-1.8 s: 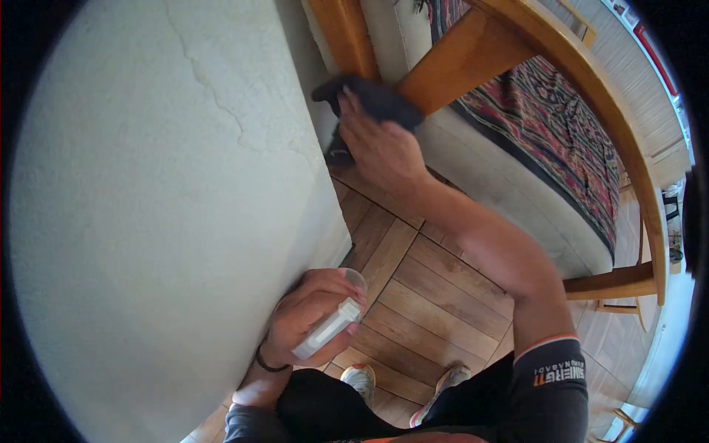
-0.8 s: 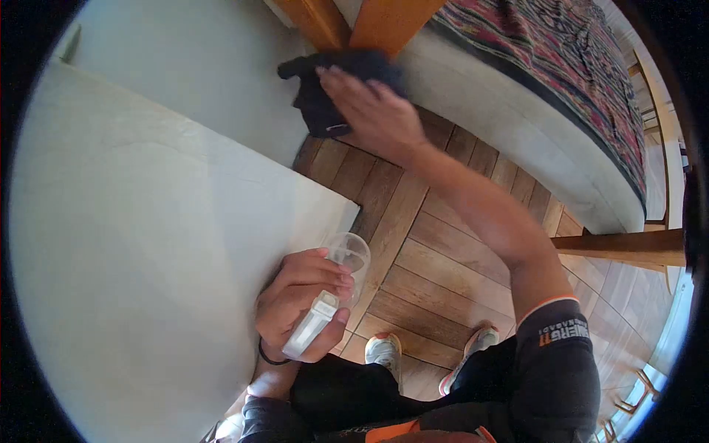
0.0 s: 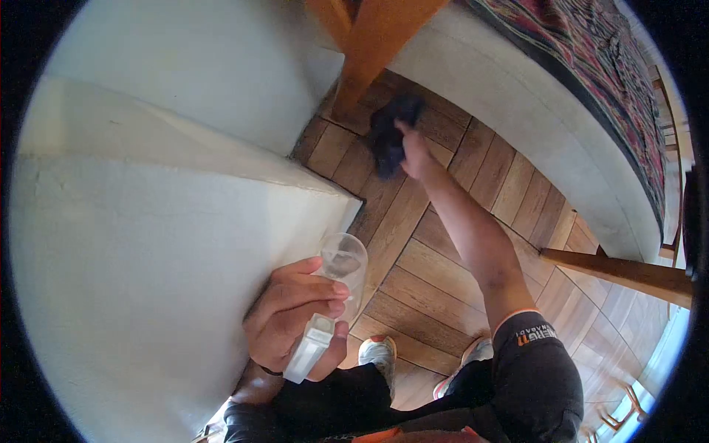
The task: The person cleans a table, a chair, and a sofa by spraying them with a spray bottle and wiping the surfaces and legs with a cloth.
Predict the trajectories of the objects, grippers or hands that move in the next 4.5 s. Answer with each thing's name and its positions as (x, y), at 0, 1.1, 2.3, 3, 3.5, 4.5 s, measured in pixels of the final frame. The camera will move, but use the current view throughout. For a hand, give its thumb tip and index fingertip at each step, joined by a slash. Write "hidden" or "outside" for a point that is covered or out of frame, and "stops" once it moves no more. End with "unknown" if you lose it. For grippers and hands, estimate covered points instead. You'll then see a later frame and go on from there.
dark blue cloth: (392, 133) (613, 310) (672, 264) (564, 255) (652, 270) (679, 279)
clear spray bottle: (332, 290) (338, 327) (437, 440) (447, 422) (440, 427) outside
left hand: (343, 316)/(335, 306) (326, 327)/(310, 287) outside/(425, 435) (447, 442)/(434, 417) outside/(425, 421) outside/(483, 440)
right hand: (386, 120)/(378, 121) (605, 313)/(605, 301) (676, 254)/(678, 235) (560, 269)/(561, 256) (638, 272)/(648, 270) unknown

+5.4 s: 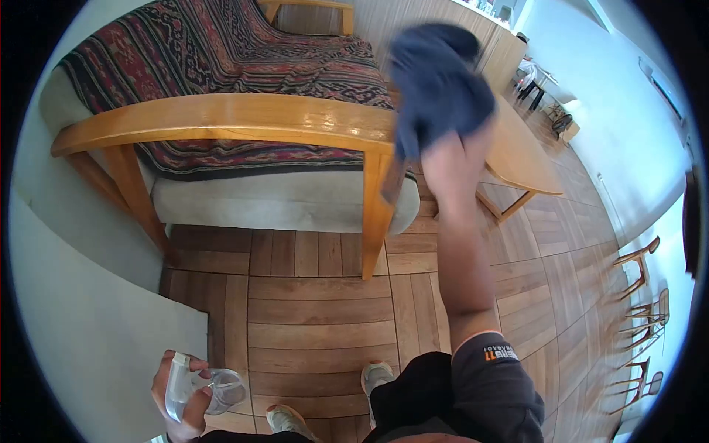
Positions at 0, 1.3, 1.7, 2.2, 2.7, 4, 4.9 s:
dark blue cloth: (438, 89) (296, 89) (409, 70) (561, 179) (470, 56) (410, 22) outside
clear spray bottle: (206, 390) (605, 177) (578, 89) outside outside outside (317, 24)
left hand: (206, 398)/(196, 368) (602, 137)/(577, 136) (562, 51)/(549, 58) outside outside outside (321, 15)/(308, 16)
right hand: (421, 95)/(425, 67) (325, 119)/(318, 81) (420, 65)/(413, 76) (558, 168)/(561, 181) (470, 50)/(470, 59) (411, 18)/(411, 25) (340, 4)/outside

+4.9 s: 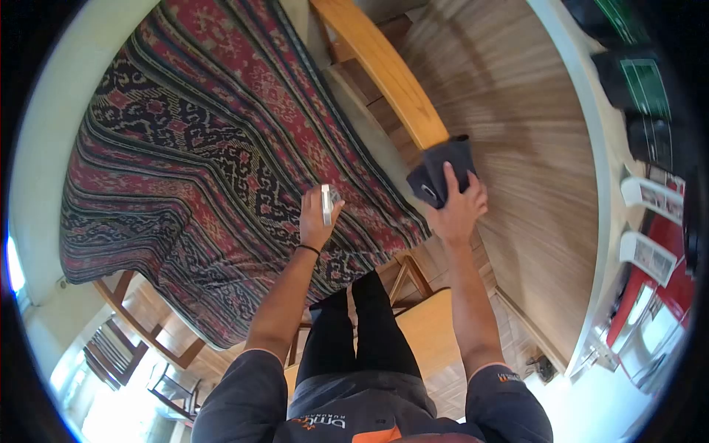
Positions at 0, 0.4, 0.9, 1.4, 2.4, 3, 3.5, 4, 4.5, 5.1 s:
dark blue cloth: (441, 172) (405, 115) (309, 7) (362, 61) (386, 121) (343, 75) (459, 225) (438, 206) (434, 194) (417, 187)
left hand: (343, 203)/(322, 184) (280, 177)/(231, 168) (286, 172)/(241, 174) (291, 172)/(257, 179) (289, 171)/(241, 173) (289, 171)/(257, 176) (287, 165)/(240, 171) (259, 198)/(255, 174) (382, 219)/(351, 195) (375, 223)/(357, 212)
right hand: (429, 200)/(448, 165) (403, 140)/(424, 90) (306, 4)/outside (360, 76)/(342, 53) (395, 135)/(382, 101) (361, 71)/(350, 28) (444, 225)/(462, 213) (427, 203)/(436, 194) (428, 208)/(434, 195) (416, 193)/(413, 190)

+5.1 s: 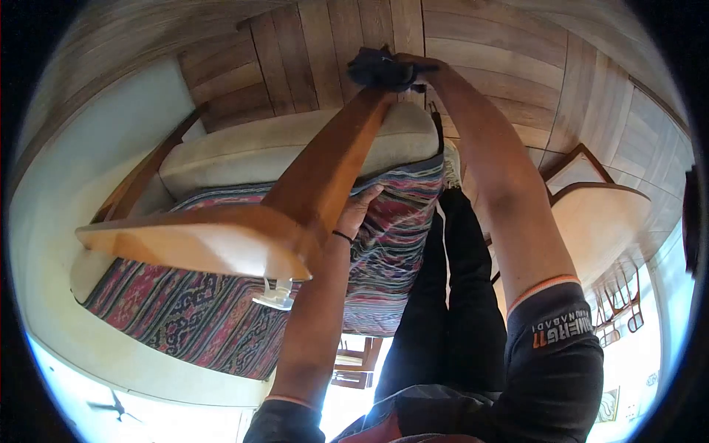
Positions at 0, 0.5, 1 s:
dark blue cloth: (382, 70) (371, 82) (333, 165)
right hand: (388, 80)/(384, 77) (380, 86)/(379, 75) (350, 204)/(333, 147)

